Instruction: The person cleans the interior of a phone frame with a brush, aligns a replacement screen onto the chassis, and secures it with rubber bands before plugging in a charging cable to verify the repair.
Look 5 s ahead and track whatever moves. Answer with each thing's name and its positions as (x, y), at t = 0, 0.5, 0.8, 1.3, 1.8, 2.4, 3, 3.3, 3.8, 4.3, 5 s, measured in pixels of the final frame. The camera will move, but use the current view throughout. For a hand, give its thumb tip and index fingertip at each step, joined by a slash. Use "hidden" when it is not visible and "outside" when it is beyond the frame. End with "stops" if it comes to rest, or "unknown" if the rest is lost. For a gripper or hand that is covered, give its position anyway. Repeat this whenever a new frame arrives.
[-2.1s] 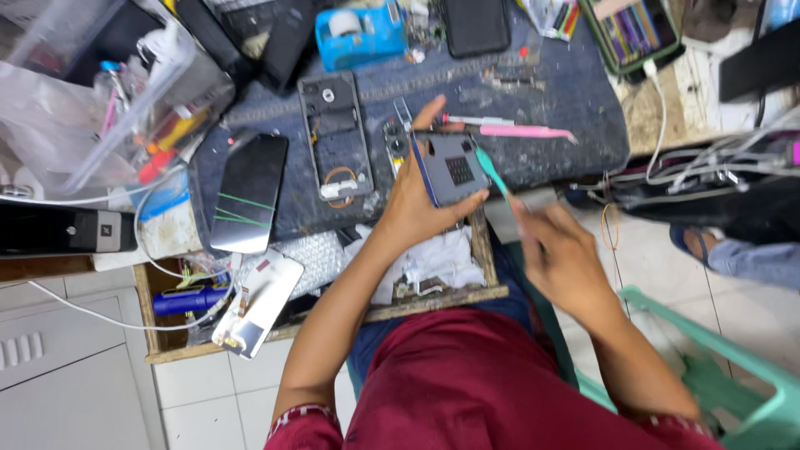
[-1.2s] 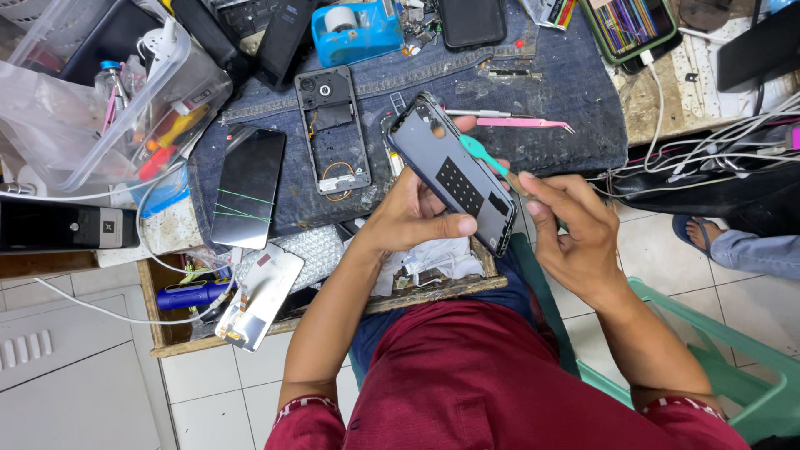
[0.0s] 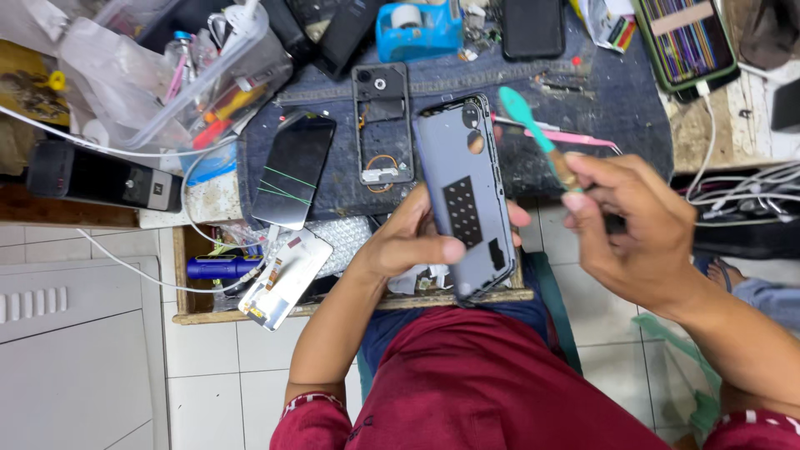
teal toothbrush: (561, 171) (528, 198) (525, 181) (533, 167) (446, 264) (448, 268) (483, 211) (504, 204) (529, 200) (498, 221) (533, 160)
blue phone back cover with grey interior: (466, 198) (437, 196) (455, 218) (443, 199) (358, 138) (354, 182) (394, 165) (433, 184) (426, 208) (427, 207) (425, 215)
left hand: (456, 252)/(482, 146) (435, 199)/(454, 155) (394, 180)/(491, 210) (380, 168)/(470, 179) (300, 148)/(398, 122) (325, 256)/(328, 147) (335, 182)/(432, 151) (379, 191)/(468, 174) (429, 217)/(441, 161) (427, 217)/(443, 147) (429, 230)/(432, 155)
right hand: (578, 192)/(575, 157) (539, 220)/(528, 183) (564, 195)/(541, 176) (555, 191)/(550, 158) (467, 282)/(456, 265) (457, 291)/(458, 275) (495, 226)/(499, 217) (513, 225)/(513, 207) (535, 220)/(536, 188) (518, 232)/(505, 216) (559, 182)/(546, 159)

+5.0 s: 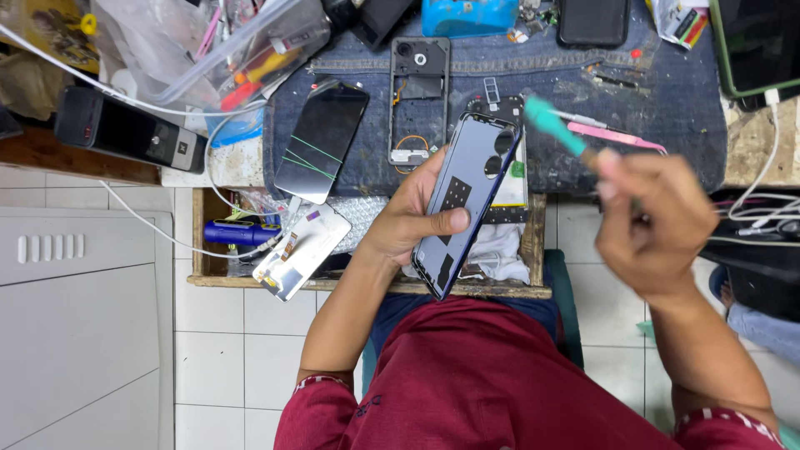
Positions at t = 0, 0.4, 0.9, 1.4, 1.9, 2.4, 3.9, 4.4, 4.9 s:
teal toothbrush: (592, 160) (642, 155) (580, 171) (622, 158) (547, 183) (581, 179) (494, 199) (504, 214) (643, 113)
blue phone back cover with grey interior: (466, 204) (479, 210) (468, 212) (471, 206) (478, 207) (471, 222) (461, 136) (382, 128) (386, 149)
left hand: (471, 220)/(482, 140) (489, 226)/(473, 151) (472, 213)/(507, 182) (432, 178)/(507, 205) (461, 196)/(465, 143) (458, 207)/(487, 159) (406, 128)/(487, 112) (342, 156)/(406, 103) (343, 164)/(402, 119)
right hand: (616, 188)/(608, 161) (640, 167)/(653, 147) (620, 190)/(600, 170) (628, 174)/(630, 156) (556, 198)/(557, 178) (601, 183)/(591, 175) (513, 230)/(514, 198) (518, 239)/(514, 225) (660, 141)/(656, 125)

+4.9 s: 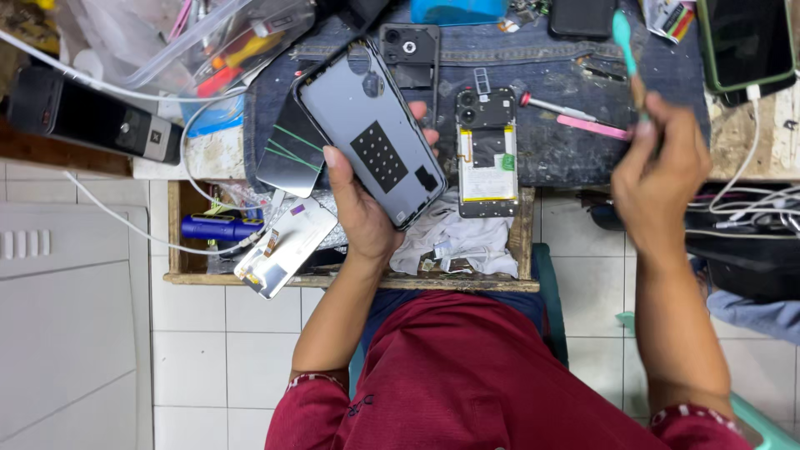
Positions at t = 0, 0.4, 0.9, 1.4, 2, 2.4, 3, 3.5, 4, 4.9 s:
teal toothbrush: (639, 94) (663, 80) stops
blue phone back cover with grey interior: (370, 134) (390, 183) (421, 192) (464, 227) (477, 228) (480, 231) (462, 233) (445, 228) (446, 234) hidden
phone body with black screen and exposed battery: (488, 153) (488, 153) (506, 166) (519, 175) (513, 181) (502, 190) (479, 200) (472, 199) (469, 207) (467, 214)
left hand: (324, 151)/(387, 101) (386, 177)/(407, 151) (388, 183)/(427, 156) (440, 214)/(477, 181) (467, 225)/(474, 176) (470, 222)/(472, 175) (457, 201)/(470, 174) (460, 214)/(485, 196) (448, 209)/(484, 190) (432, 209)/(479, 190)
right hand: (653, 123)/(650, 107) (523, 179)/(542, 154) (534, 204)/(523, 160) (539, 212)/(514, 160) (531, 227)/(536, 182) (525, 234)/(529, 189) (509, 245)/(497, 197) (480, 273)/(476, 222) (475, 279)/(467, 224) (468, 282)/(493, 225)

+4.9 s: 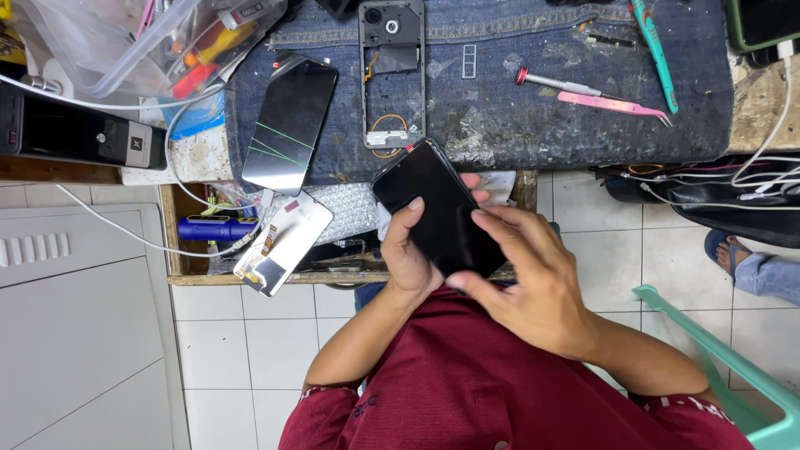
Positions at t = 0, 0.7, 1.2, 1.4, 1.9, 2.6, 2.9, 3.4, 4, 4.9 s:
blue phone back cover with grey interior: hidden (450, 221) (459, 221) (460, 219) (460, 218) (469, 225) stops
phone body with black screen and exposed battery: (440, 212) (463, 203) (476, 195) (480, 194) (487, 184) (484, 182) (484, 178) (487, 177) (497, 173) (503, 169)
left hand: (416, 201)/(465, 176) (424, 191)/(413, 138) (448, 193)/(420, 138) (456, 198)/(422, 138) (460, 212)/(416, 142) (471, 235)/(420, 161) (472, 251)/(413, 169) (473, 267)/(411, 174) (484, 272)/(414, 177) (495, 279)/(414, 188)
right hand: (458, 275)/(479, 215) (486, 263)/(477, 193) (497, 243)/(485, 183) (496, 240)/(487, 181) (493, 230)/(491, 173) (482, 218)/(494, 167) (476, 206)/(484, 162) (474, 202)/(476, 167) (471, 200)/(478, 163) (477, 200)/(488, 155)

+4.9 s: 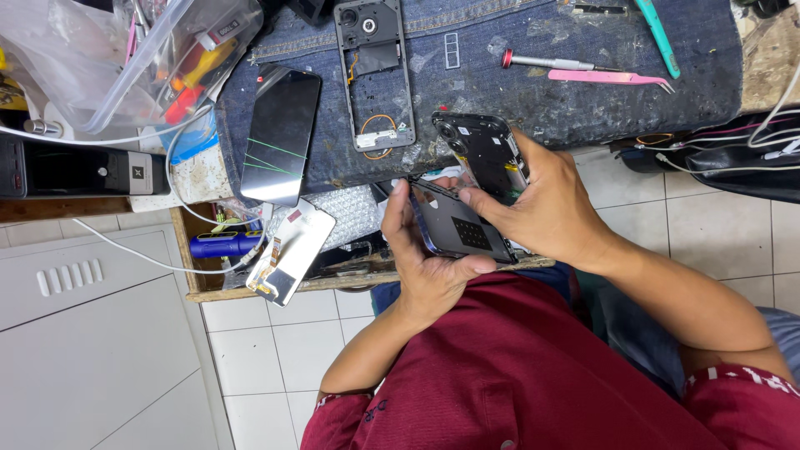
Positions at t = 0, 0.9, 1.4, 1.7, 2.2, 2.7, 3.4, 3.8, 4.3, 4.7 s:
blue phone back cover with grey interior: (460, 224) (461, 223) (470, 219) (474, 217) (474, 222) (476, 224) (476, 251) (480, 252) (488, 270) (489, 270)
phone body with black screen and exposed battery: (489, 159) (480, 185) (485, 188) (486, 189) (484, 189) (486, 192) (472, 216) (474, 219) (483, 229) (483, 229)
left hand: (492, 272)/(400, 188) (470, 262)/(414, 161) (476, 259)/(416, 160) (469, 261)/(421, 164) (448, 244)/(429, 179) (437, 251)/(440, 173) (447, 235)/(462, 208) (453, 237)/(463, 217) (462, 243)/(461, 236) (461, 245)/(467, 228)
right hand: (465, 193)/(472, 146) (475, 236)/(480, 167) (492, 289)/(485, 167) (485, 282)/(476, 168) (491, 289)/(477, 168) (494, 292)/(475, 172) (492, 307)/(465, 207) (490, 310)/(466, 204) (514, 332)/(469, 218) (513, 315)/(462, 207)

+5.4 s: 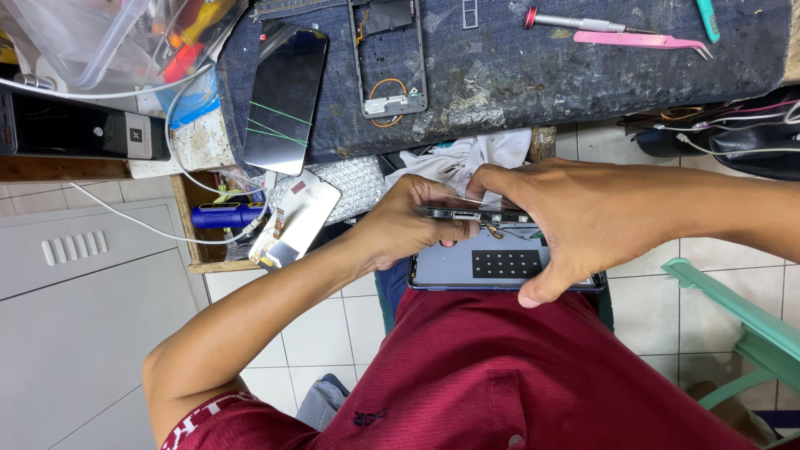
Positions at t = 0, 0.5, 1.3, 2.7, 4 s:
blue phone back cover with grey interior: (500, 261) (500, 261) (488, 221) (462, 227) (429, 223)
phone body with black screen and exposed battery: (494, 215) (494, 215) (500, 181) (467, 204) (436, 204)
left hand: (477, 234)/(477, 225) (471, 233)/(470, 224) (401, 197)/(435, 163) (453, 228)/(428, 150) (409, 216)/(378, 138)
right hand: (531, 307)/(481, 191) (528, 306)/(478, 191) (515, 270)/(479, 162) (466, 275)/(451, 171) (454, 250)/(427, 173)

